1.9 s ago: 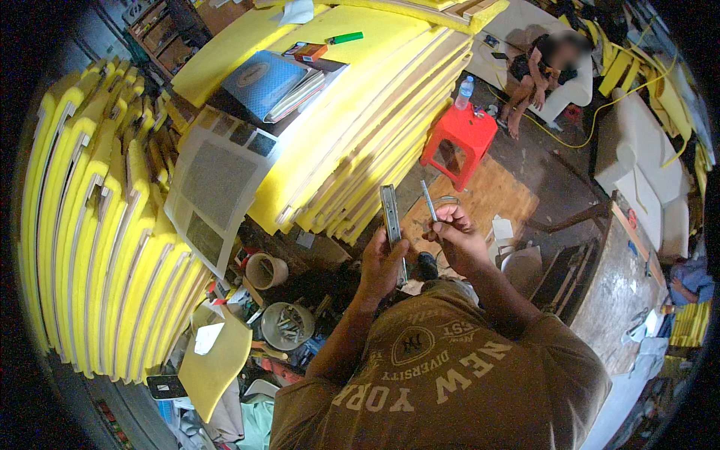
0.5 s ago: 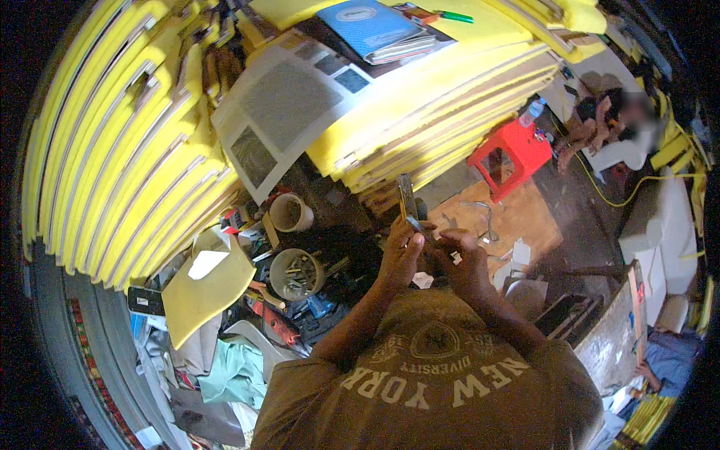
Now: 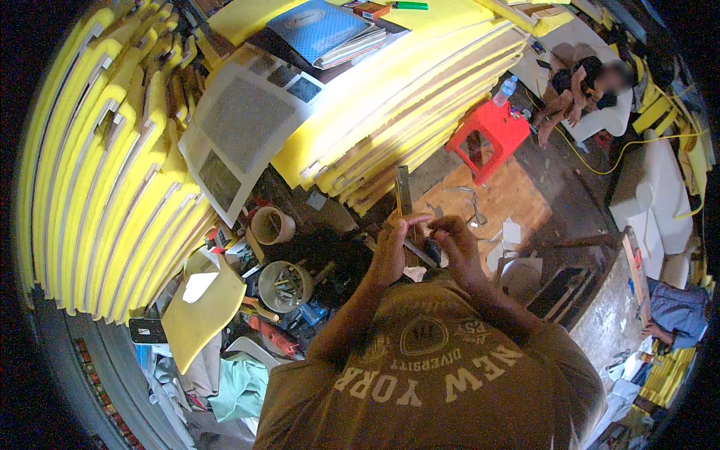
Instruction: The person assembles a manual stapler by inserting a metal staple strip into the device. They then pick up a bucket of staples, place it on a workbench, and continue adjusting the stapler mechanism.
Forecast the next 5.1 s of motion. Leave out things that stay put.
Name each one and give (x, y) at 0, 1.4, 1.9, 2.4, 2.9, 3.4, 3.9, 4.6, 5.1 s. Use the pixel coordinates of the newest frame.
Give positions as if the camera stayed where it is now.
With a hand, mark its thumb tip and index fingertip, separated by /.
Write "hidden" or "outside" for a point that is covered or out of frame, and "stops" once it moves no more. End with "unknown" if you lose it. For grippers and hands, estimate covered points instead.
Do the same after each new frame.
metal staple gun with yellow grip: (405, 202) (444, 243) (424, 262) (414, 264) (390, 261) (383, 267) (379, 270) (385, 248) (385, 237)
left hand: (401, 218)/(428, 217) (390, 221)/(405, 224) (413, 237)/(414, 222) (399, 248)/(402, 242) (373, 250)/(379, 248) (365, 258)/(372, 258) (356, 257)/(360, 249) (365, 244)/(366, 224) (355, 227)/(354, 206)
right hand: (436, 233)/(437, 221) (453, 217)/(434, 224) (420, 248)/(410, 247) (428, 292)/(425, 275) (421, 281)/(416, 262) (417, 280)/(406, 267) (432, 295)/(433, 285) (422, 277)/(413, 255) (434, 276)/(426, 261)

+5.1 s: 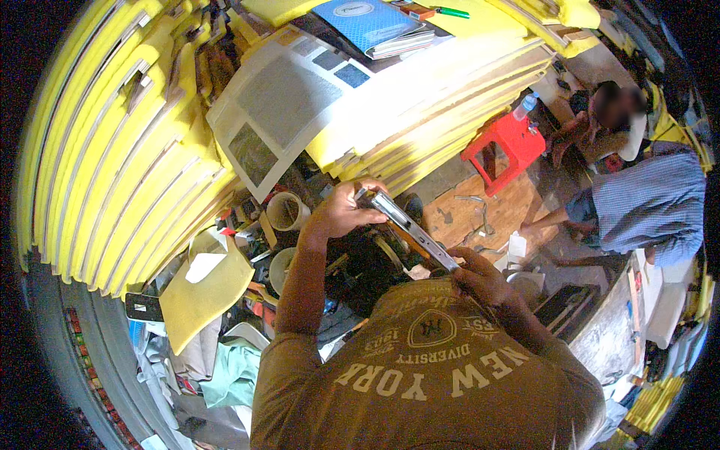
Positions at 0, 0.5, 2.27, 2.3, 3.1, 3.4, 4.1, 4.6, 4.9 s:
metal staple gun with yellow grip: (412, 232) (426, 229) (411, 201) (411, 199) (427, 189) (454, 191) (478, 200) (472, 192) (466, 188)
short staple strip: hidden hidden (450, 193) (452, 192) (522, 202) (527, 210) (528, 209) (526, 193) (525, 186)
left hand: (385, 218)/(385, 197) (410, 220)/(413, 201) (405, 203)/(403, 191) (404, 203)/(401, 191) (416, 196)/(415, 175) (448, 197)/(447, 180) (472, 206)/(473, 194) (467, 201)/(467, 184) (459, 198)/(461, 180)
right hand: (455, 274)/(447, 259) (428, 235)/(422, 224) (458, 187)/(444, 184) (461, 187)/(447, 182) (524, 207)/(519, 194) (529, 216)/(525, 205) (530, 213)/(526, 203) (528, 199)/(520, 191) (527, 192)/(522, 184)

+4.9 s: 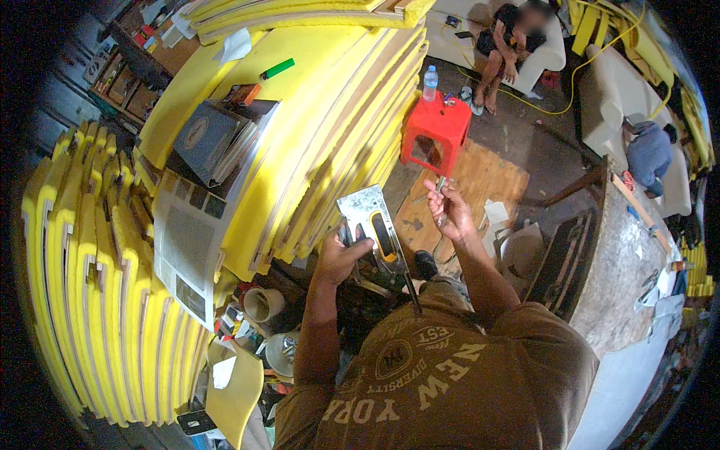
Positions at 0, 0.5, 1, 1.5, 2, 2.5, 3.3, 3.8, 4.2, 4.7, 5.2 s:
metal staple gun with yellow grip: (374, 228) (379, 226) (375, 217) (350, 223) (356, 206) (375, 171) (386, 201) (398, 205) (396, 212) (406, 215) (404, 224)
long staple strip: hidden hidden hidden hidden hidden (344, 192) (426, 182) (422, 200) (408, 203) (414, 203) (413, 212)
short staple strip: (441, 184) (441, 179) (433, 164) (333, 56) (315, 53) stops
left hand: (370, 243)/(366, 223) (371, 240)/(369, 224) (371, 236)/(362, 218) (356, 242)/(350, 231) (359, 227)/(351, 206) (377, 190)/(369, 168) (381, 214)/(378, 192) (397, 216)/(394, 200) (398, 224)/(395, 208) (406, 229)/(404, 207) (403, 235)/(406, 220)
right hand: (447, 187)/(439, 183) (449, 181)/(441, 176) (442, 168)/(433, 162) (343, 57)/(340, 51) (354, 89)/(351, 83) (412, 199)/(399, 203) (465, 193)/(463, 198) (463, 210)/(462, 218) (449, 217)/(456, 224) (449, 216)/(450, 208) (445, 226)/(448, 223)

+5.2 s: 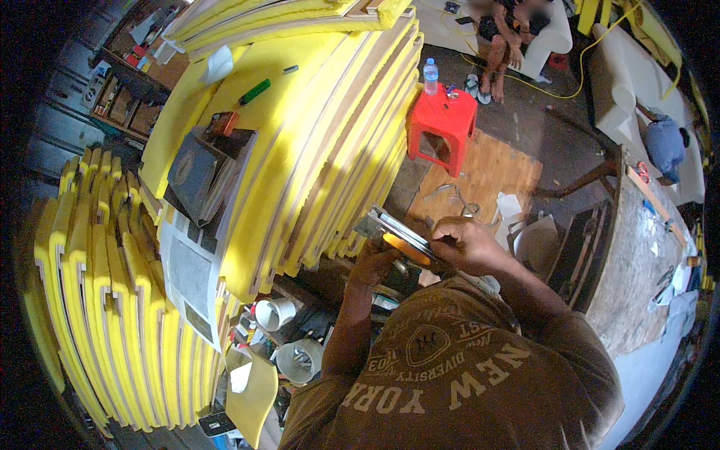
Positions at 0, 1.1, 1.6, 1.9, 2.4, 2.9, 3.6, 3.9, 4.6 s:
metal staple gun with yellow grip: (399, 241) (401, 240) (396, 242) (396, 244) (389, 248) (352, 300) (337, 366) (323, 368) (326, 374)
long staple strip: (405, 233) (406, 229) (401, 231) (400, 232) (386, 241) (373, 250) (309, 317) (304, 304) (268, 315)
left hand: (399, 253)/(402, 236) (401, 252)/(405, 239) (394, 255)/(395, 245) (393, 258)/(392, 244) (389, 263)/(395, 252) (359, 306)/(359, 295) (345, 367)/(330, 361) (329, 377)/(318, 364) (330, 378)/(321, 371)
right hand: (439, 246)/(443, 243) (434, 249)/(438, 241) (428, 252)/(431, 244) (427, 253)/(429, 243) (432, 257)/(433, 251) (389, 249)/(398, 248) (331, 316)/(326, 313) (318, 306)/(313, 302) (277, 313)/(273, 309)

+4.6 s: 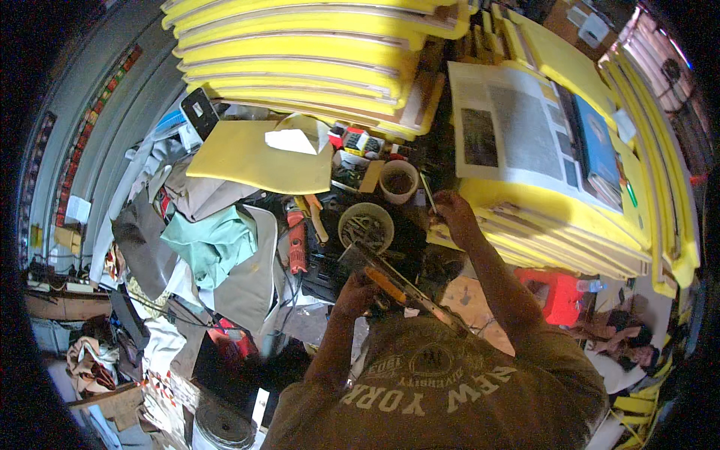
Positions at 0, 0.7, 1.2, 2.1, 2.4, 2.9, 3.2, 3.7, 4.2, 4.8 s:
metal staple gun with yellow grip: (379, 278) (338, 295) (349, 283) (430, 271) (461, 284) (500, 286) (514, 307) (507, 312) (508, 313) (507, 324)
long staple strip: (429, 193) (387, 152) hidden hidden hidden hidden hidden hidden hidden hidden
short staple strip: (640, 222) (640, 222) (640, 222) (640, 222) (635, 219) (630, 312) (603, 358) (580, 372) (573, 362) (546, 351)
left hand: (378, 285)/(378, 269) (335, 303)/(331, 285) (345, 292)/(347, 277) (424, 277)/(427, 264) (457, 292)/(460, 277) (495, 294)/(498, 282) (515, 311)/(515, 300) (502, 316)/(511, 306) (504, 317)/(515, 305) (499, 337)/(507, 328)
right hand: (438, 207)/(436, 198) (392, 152)/(392, 150) (396, 159)/(393, 160) (632, 253)/(633, 251) (633, 223)/(637, 220) (624, 316)/(624, 309) (594, 363)/(596, 353) (571, 376)/(574, 371) (562, 367)/(565, 366) (535, 362)/(541, 361)

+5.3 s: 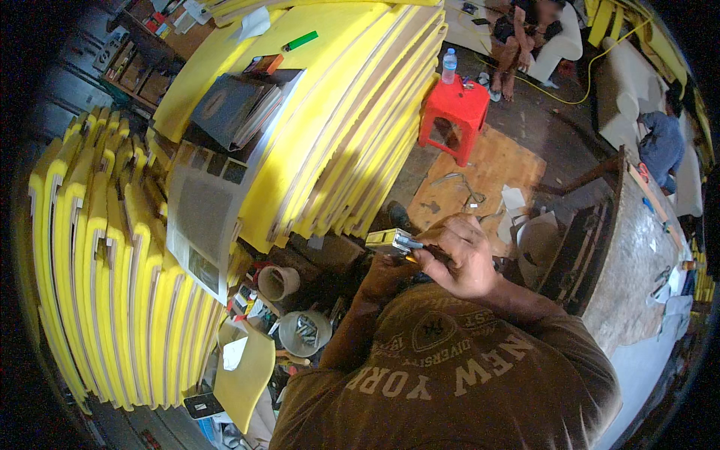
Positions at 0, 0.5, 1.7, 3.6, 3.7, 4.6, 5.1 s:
metal staple gun with yellow grip: (396, 244) (401, 246) (399, 244) (424, 263) (424, 263) (402, 229) (432, 221)
left hand: (420, 262)/(419, 243) (424, 266)/(421, 241) (399, 252)/(408, 233) (424, 276)/(426, 247) (423, 276)/(425, 247) (399, 240)/(397, 221) (435, 252)/(430, 230)
right hand: (426, 254)/(427, 242) (425, 254)/(428, 241) (501, 311)/(488, 268) (487, 303)/(460, 260) (486, 303)/(457, 260) (465, 260)/(459, 224) (445, 250)/(451, 223)

